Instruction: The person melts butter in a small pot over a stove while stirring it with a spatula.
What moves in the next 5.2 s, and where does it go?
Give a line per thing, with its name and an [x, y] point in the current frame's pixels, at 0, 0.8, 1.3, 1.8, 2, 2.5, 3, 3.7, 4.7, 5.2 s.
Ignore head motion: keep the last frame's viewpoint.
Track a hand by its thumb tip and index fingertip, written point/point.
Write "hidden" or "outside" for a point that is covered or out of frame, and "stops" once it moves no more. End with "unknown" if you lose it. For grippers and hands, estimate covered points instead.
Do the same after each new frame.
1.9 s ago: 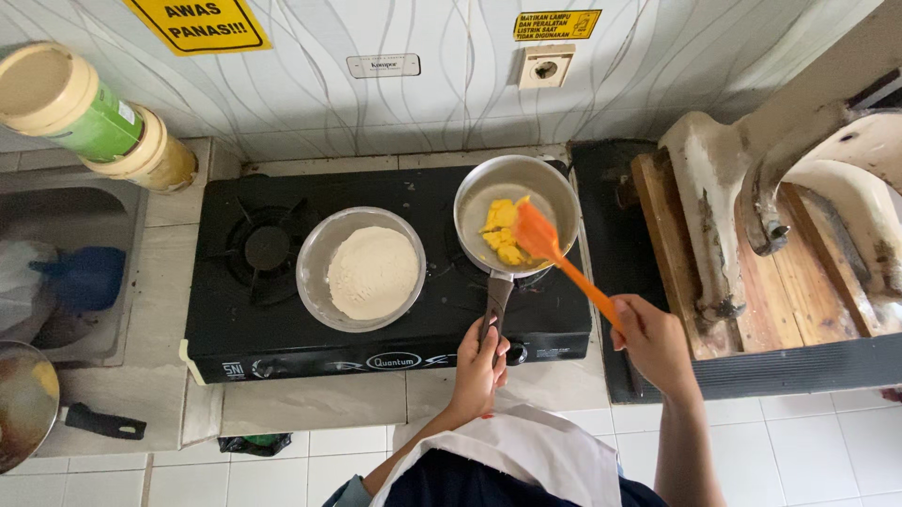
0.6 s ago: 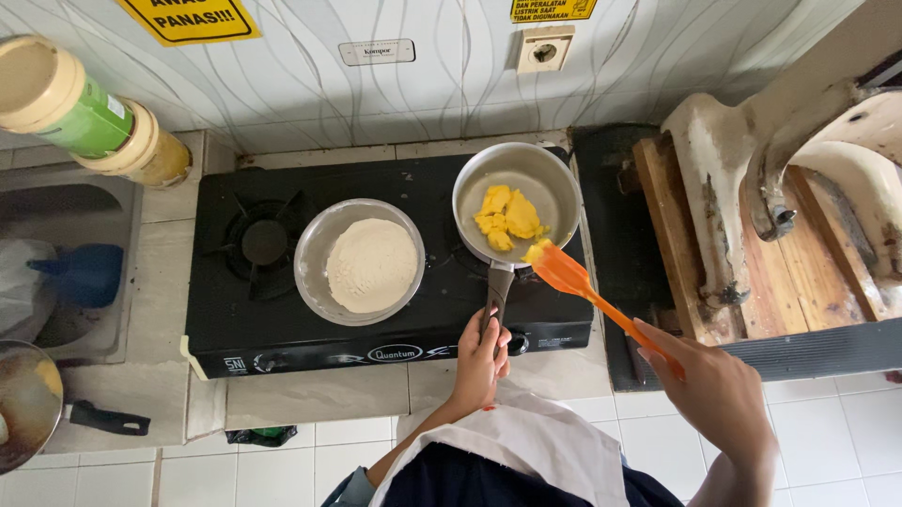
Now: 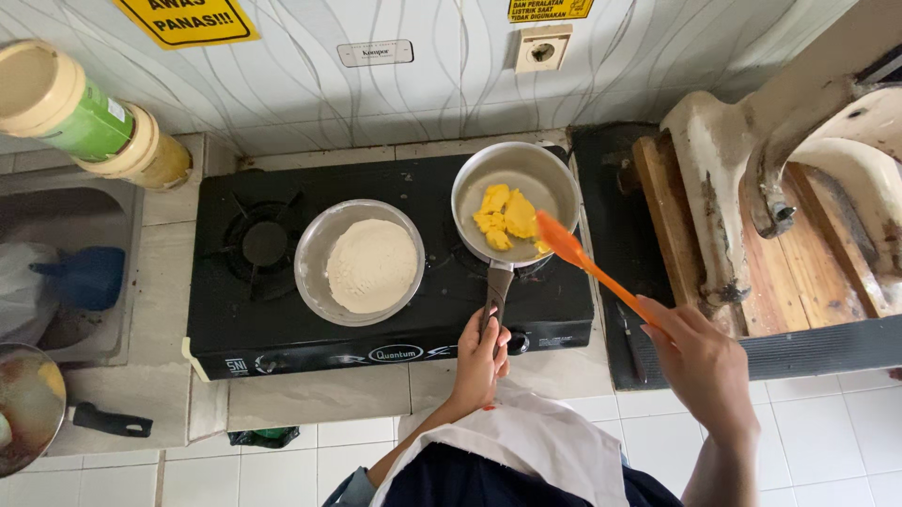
orange spatula: [599, 275] [612, 290] [621, 245] [604, 246] [601, 258] [545, 261] [595, 238] [557, 270] [531, 245] [546, 263]
right hand: [645, 327]/[645, 301] [680, 341]/[661, 316] [682, 293]/[670, 274] [654, 280]/[645, 260] [651, 297]/[643, 276] [591, 305]/[582, 279] [637, 282]/[632, 261] [591, 317]/[587, 287] [560, 297]/[555, 271] [575, 320]/[568, 294]

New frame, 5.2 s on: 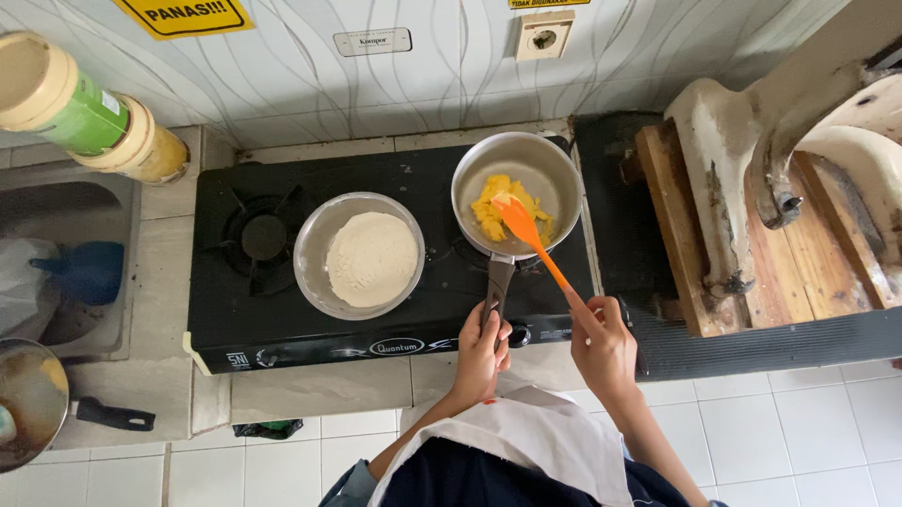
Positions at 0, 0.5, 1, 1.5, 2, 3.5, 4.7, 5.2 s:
orange spatula: [545, 258] [571, 277] [556, 231] [549, 240] [547, 241] [549, 241] [550, 245] [578, 262]
right hand: [575, 316]/[568, 288] [614, 338]/[611, 309] [579, 278]/[584, 264] [565, 288]/[565, 269] [563, 292]/[564, 272] [564, 292]/[565, 274] [569, 298]/[570, 279] [592, 317]/[599, 304]

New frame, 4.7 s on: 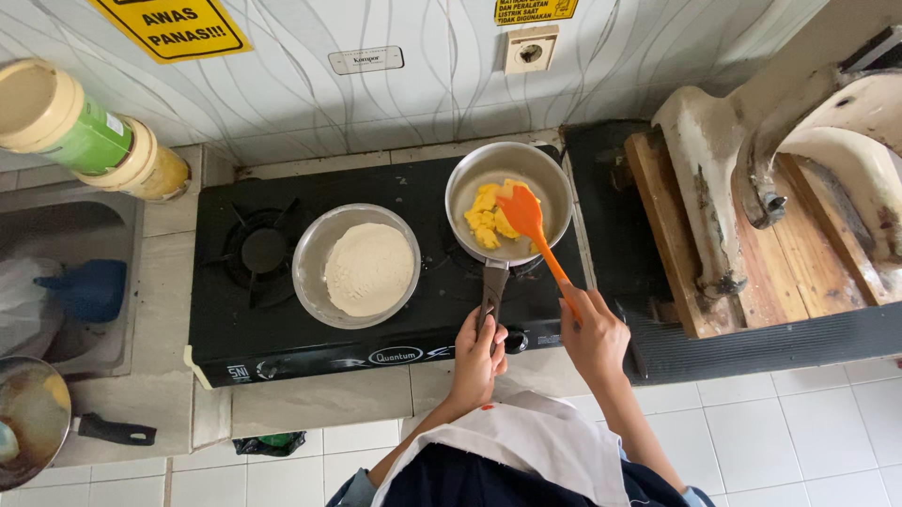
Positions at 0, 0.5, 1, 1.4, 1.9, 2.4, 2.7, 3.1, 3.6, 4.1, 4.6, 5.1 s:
orange spatula: [544, 249] [571, 265] [537, 234] [548, 246] [573, 264] [544, 241] [560, 259] [579, 282] [567, 253] [562, 266] [596, 288] [601, 264]
right hand: [564, 301]/[564, 281] [587, 318]/[593, 306] [560, 291]/[559, 280] [570, 303]/[571, 290] [595, 317]/[599, 301] [565, 292]/[570, 272] [582, 307]/[586, 289] [607, 332]/[612, 313] [613, 308]/[607, 292] [603, 310]/[600, 293] [648, 331]/[642, 313] [659, 313]/[647, 298]

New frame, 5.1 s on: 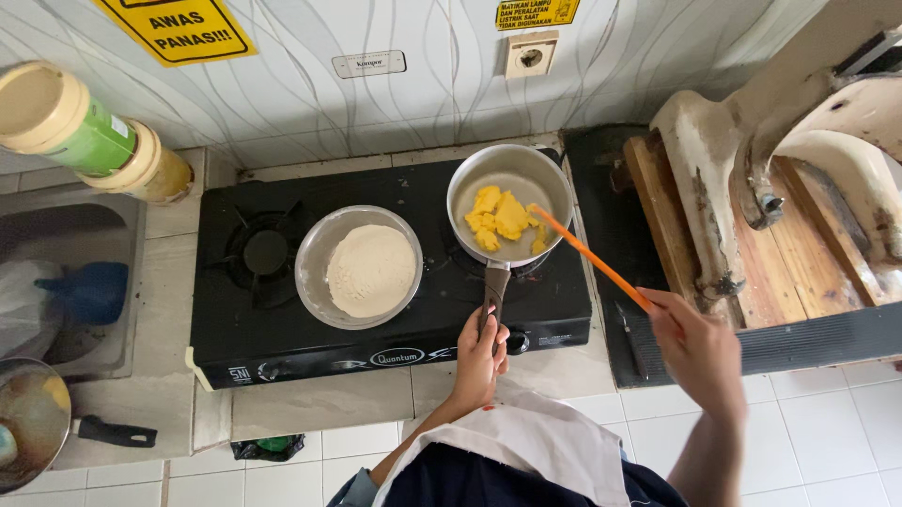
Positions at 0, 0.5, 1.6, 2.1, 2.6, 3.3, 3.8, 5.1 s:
orange spatula: [598, 262] [549, 245] [554, 246] [526, 228] [548, 236] [542, 247] [558, 220] [529, 255]
right hand: [655, 309]/[644, 295] [578, 273]/[578, 255] [570, 259]/[572, 254] [546, 241]/[549, 238] [565, 251]/[569, 247] [564, 252]/[569, 249] [569, 234]/[573, 217] [543, 255]/[550, 252]

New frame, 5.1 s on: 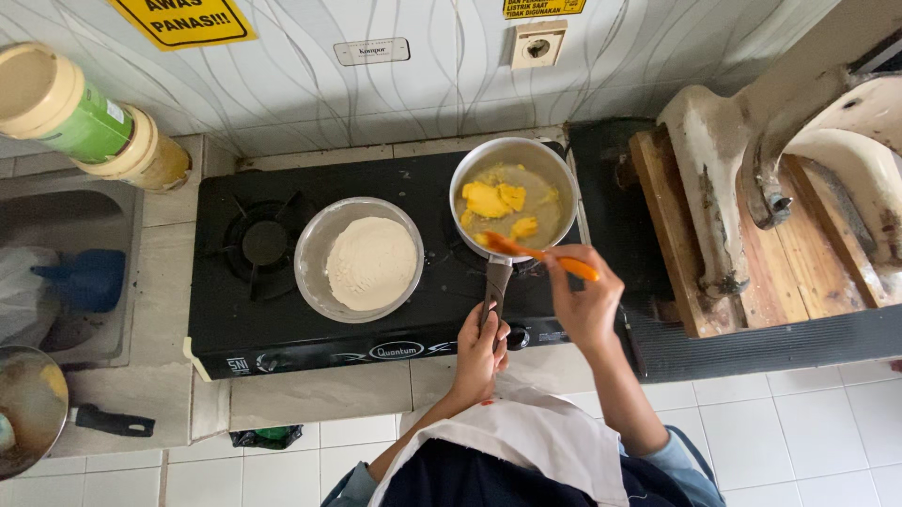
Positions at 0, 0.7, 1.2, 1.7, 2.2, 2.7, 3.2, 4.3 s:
orange spatula: [537, 255] [554, 237] [562, 238] [562, 242] [591, 267] [607, 270] [648, 254] [587, 224]
right hand: [552, 255]/[558, 252] [572, 239]/[581, 236] [576, 233]/[583, 234] [576, 249]/[585, 249] [616, 279]/[628, 282] [628, 281]/[640, 282] [693, 265]/[701, 268] [619, 205]/[628, 209]

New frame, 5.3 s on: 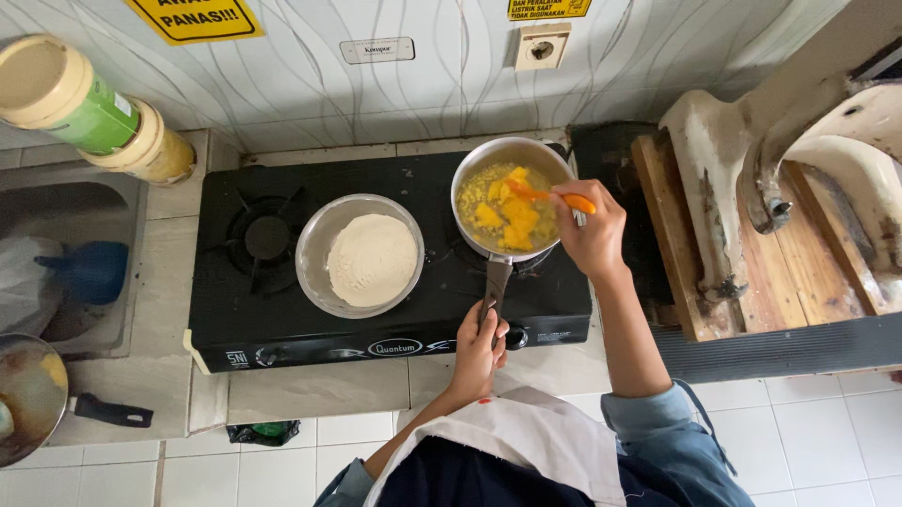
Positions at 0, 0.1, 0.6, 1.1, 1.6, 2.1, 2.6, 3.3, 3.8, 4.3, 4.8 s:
orange spatula: [550, 196] [549, 198] [560, 210] [529, 225] [525, 218] [535, 234] [556, 194] [530, 243] [560, 200] [516, 216] [557, 224]
left hand: [494, 310]/[502, 300] [494, 309]/[503, 301] [493, 317]/[499, 313] [501, 330]/[479, 298] stops
right hand: [558, 195]/[564, 189] [556, 196]/[563, 191] [577, 209]/[584, 210] [537, 233]/[542, 233] [535, 222]/[542, 219] [551, 222]/[557, 221] [560, 187]/[564, 186] [538, 240]/[542, 231] [564, 196]/[566, 192] [524, 216]/[530, 209] [560, 219]/[565, 214]

